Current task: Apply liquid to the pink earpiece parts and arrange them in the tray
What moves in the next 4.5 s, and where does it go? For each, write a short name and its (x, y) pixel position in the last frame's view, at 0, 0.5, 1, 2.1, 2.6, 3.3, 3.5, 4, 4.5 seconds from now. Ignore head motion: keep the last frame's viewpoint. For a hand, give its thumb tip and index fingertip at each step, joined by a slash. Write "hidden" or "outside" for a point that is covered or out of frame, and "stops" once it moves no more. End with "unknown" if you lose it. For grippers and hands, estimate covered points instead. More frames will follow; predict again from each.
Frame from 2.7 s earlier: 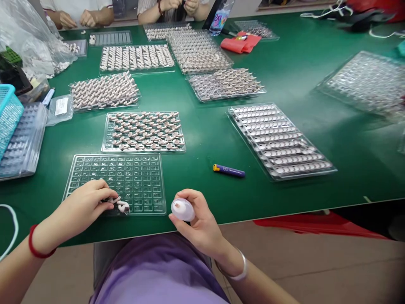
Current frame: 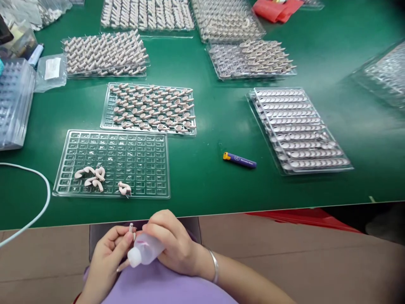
translucent needle-tip squeeze bottle: (146, 250) (145, 246) (144, 247) (196, 200) (197, 197) (190, 197) (160, 188) (158, 176) (161, 220)
pink earpiece part: (132, 230) (134, 226) (134, 225) (105, 90) hidden hidden hidden hidden hidden
pink earpiece part: (123, 187) (123, 187) (123, 187) (123, 187) (123, 187) (126, 185) (132, 183) (120, 184) (118, 207)
pink earpiece part: (125, 191) (125, 191) (125, 191) (125, 191) (125, 191) (128, 187) (135, 184) (136, 174) (138, 170)
left hand: (133, 232)/(135, 234) (135, 229)/(136, 234) (136, 227)/(136, 233) (106, 88)/(104, 91) (117, 122)/(113, 125) (128, 186)/(127, 187) (132, 185)/(138, 181) (123, 188)/(122, 186) (112, 217)/(120, 206)
right hand: (149, 235)/(140, 229) (150, 232)/(142, 230) (150, 232)/(143, 231) (175, 203)/(187, 193) (176, 202)/(189, 188) (174, 200)/(183, 184) (151, 196)/(157, 181) (140, 183)/(152, 168) (158, 230)/(159, 210)

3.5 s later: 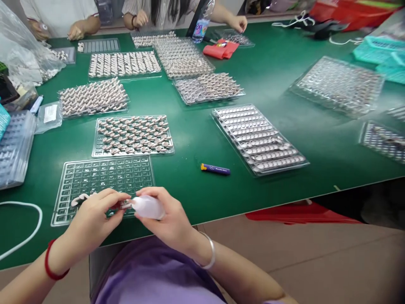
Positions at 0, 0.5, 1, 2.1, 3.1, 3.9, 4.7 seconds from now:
translucent needle-tip squeeze bottle: (148, 207) (145, 196) (153, 237) (156, 241) (143, 266) (141, 266) (177, 230)
pink earpiece part: (122, 205) (112, 207) (114, 229) (116, 230) (131, 249) (132, 247) (126, 248)
pink earpiece part: (127, 205) (128, 196) (129, 191) stops
left hand: (124, 207)/(130, 203) (116, 210)/(116, 209) (110, 241)/(116, 228) (112, 240)/(116, 229) (132, 252)/(139, 259) (132, 250)/(139, 256) (123, 255)/(128, 251)
right hand: (141, 215)/(144, 200) (131, 204)/(140, 189) (151, 248)/(148, 227) (154, 251)/(148, 228) (144, 252)/(139, 251) (144, 251)/(139, 250) (162, 235)/(169, 224)

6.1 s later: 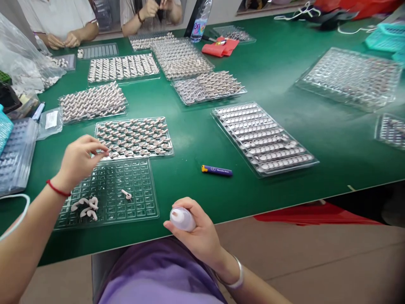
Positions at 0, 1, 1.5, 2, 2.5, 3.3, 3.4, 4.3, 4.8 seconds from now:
translucent needle-tip squeeze bottle: (182, 220) (182, 218) (182, 218) (182, 218) (183, 218) (163, 229) (157, 238) (154, 248) (154, 249)
pink earpiece part: (106, 152) (101, 144) (99, 144) (101, 141) hidden hidden hidden hidden hidden
pink earpiece part: (127, 195) (127, 195) (127, 195) (127, 195) (127, 195) (123, 227) (120, 233) stops
left hand: (110, 155)/(108, 155) (98, 145)/(98, 146) (96, 145)/(97, 146) (98, 142)/(97, 144) (122, 175)/(117, 177) (119, 233)/(121, 229) (114, 242)/(118, 237) stops
right hand: (167, 222)/(175, 214) (167, 220)/(174, 213) (166, 220)/(174, 213) (167, 220)/(174, 213) (168, 220)/(175, 213) (159, 242)/(162, 216) (155, 251)/(155, 226) (153, 257)/(146, 233) (154, 257)/(146, 234)

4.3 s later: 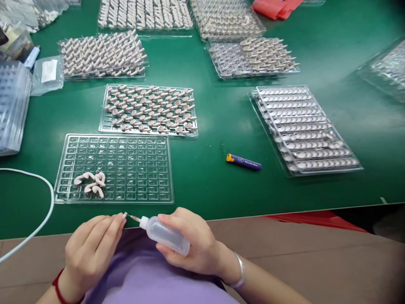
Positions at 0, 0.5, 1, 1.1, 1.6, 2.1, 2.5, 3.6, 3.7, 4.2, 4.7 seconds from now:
translucent needle-tip squeeze bottle: (166, 235) (167, 236) (155, 257) (151, 260) (148, 258) (147, 259) (176, 244) (188, 223) (188, 223) (187, 223) (185, 220)
pink earpiece part: (124, 216) (123, 216) (130, 243) (133, 244) (136, 236) (136, 234) (136, 237) (105, 117) (105, 116) hidden hidden
pink earpiece part: (99, 179) (99, 179) (99, 179) (99, 179) (99, 179) (99, 179) (99, 179) (99, 179) (99, 179) (91, 183) (97, 174)
left hand: (116, 222)/(121, 218) (116, 222)/(122, 218) (131, 247)/(136, 244) (136, 246)/(140, 248) (139, 238)/(143, 241) (139, 236)/(143, 239) (138, 243)/(140, 241) (102, 117)/(103, 118) (103, 116)/(103, 118) (99, 175)/(92, 175) (98, 172)/(101, 174)
right hand: (162, 242)/(160, 219) (164, 243)/(160, 220) (150, 246)/(146, 235) (148, 243)/(144, 240) (149, 239)/(143, 239) (149, 238)/(143, 239) (156, 242)/(162, 230) (167, 228)/(177, 216) (167, 228)/(177, 216) (166, 227)/(175, 216) (164, 228)/(173, 215)

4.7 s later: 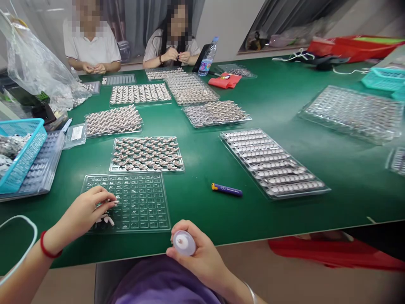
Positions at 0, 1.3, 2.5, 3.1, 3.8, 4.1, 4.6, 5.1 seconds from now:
translucent needle-tip squeeze bottle: (184, 243) (176, 259) (157, 282) (152, 281) (156, 280) (190, 244) (193, 232) (193, 232)
pink earpiece part: (116, 202) (138, 239) (141, 267) (143, 261) (144, 262) (142, 252) (121, 166) (120, 167)
left hand: (114, 202)/(116, 204) (131, 255)/(141, 244) (142, 274)/(145, 274) (144, 267)/(148, 272) (149, 271)/(150, 273) (143, 262)/(144, 260) (116, 165)/(117, 166) (118, 166)/(116, 166)
right hand: (167, 250)/(174, 240) (173, 272)/(168, 243) (157, 271)/(150, 260) (157, 266)/(149, 266) (158, 267)/(152, 262) (174, 251)/(180, 238) (178, 236)/(185, 229) (178, 236)/(185, 228)

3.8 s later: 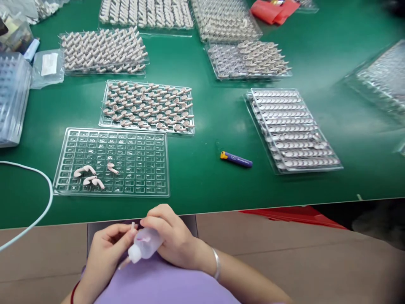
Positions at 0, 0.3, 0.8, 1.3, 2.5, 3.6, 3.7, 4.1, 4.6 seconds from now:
translucent needle-tip squeeze bottle: (146, 243) (187, 212) (192, 199) (193, 199) (170, 210) (169, 221) (174, 219) (148, 246) (146, 243)
pink earpiece part: (134, 225) (132, 220) (105, 118) (103, 119) hidden hidden hidden hidden hidden
pink earpiece part: (113, 169) (113, 169) (113, 169) (113, 169) (124, 202) (125, 205) (125, 206) (134, 229) (135, 224)
left hand: (138, 232)/(138, 231) (133, 227)/(134, 224) (100, 116)/(102, 119) (102, 117)/(100, 119) (117, 212)/(124, 206) (118, 213)/(124, 207) (117, 217)/(124, 209) (133, 233)/(137, 232) (136, 226)/(139, 229)
right hand: (148, 230)/(142, 227) (168, 217)/(177, 205) (174, 203)/(183, 196) (175, 202)/(183, 195) (165, 224)/(171, 200) (164, 230)/(165, 209) (167, 230)/(169, 206) (151, 233)/(143, 226) (149, 230)/(143, 228)

